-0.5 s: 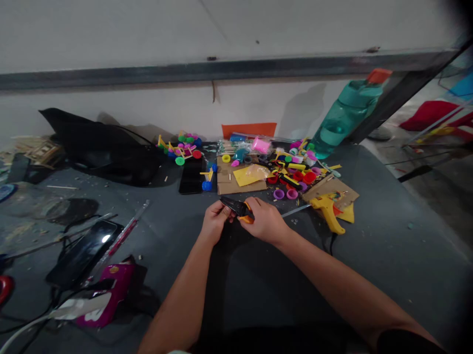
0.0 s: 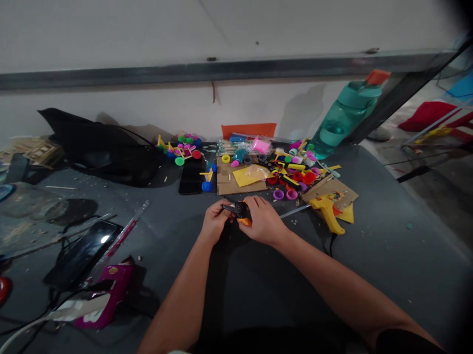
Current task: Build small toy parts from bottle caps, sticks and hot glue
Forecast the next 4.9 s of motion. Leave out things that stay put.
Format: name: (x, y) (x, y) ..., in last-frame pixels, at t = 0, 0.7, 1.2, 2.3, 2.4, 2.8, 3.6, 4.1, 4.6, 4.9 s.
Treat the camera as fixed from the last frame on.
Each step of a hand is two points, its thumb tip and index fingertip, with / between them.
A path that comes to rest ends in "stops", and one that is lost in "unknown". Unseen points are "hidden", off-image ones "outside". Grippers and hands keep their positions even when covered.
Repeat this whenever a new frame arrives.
orange-handled cutting pliers: (242, 211) (260, 193) (285, 181) (253, 195) (254, 195) (255, 197) (255, 200) (245, 215) stops
small thin stick: (225, 207) (221, 197) hidden (241, 185) (242, 185) (243, 187) (232, 179) (220, 173) (215, 169) (226, 172)
left hand: (233, 208)/(232, 209) (223, 197)/(223, 199) (217, 178)/(217, 185) (249, 186)/(248, 187) (249, 187)/(248, 187) (251, 189)/(249, 189) (233, 175)/(231, 185) (219, 169)/(225, 176) (214, 168)/(221, 173) (225, 171)/(231, 176)
right hand: (242, 221)/(243, 206) (251, 199)/(257, 194) (280, 180)/(280, 179) (253, 199)/(256, 186) (253, 200)/(256, 186) (254, 202)/(256, 189) (250, 205)/(255, 187) (242, 187)/(237, 188) (229, 173)/(230, 174) (234, 166)/(236, 167)

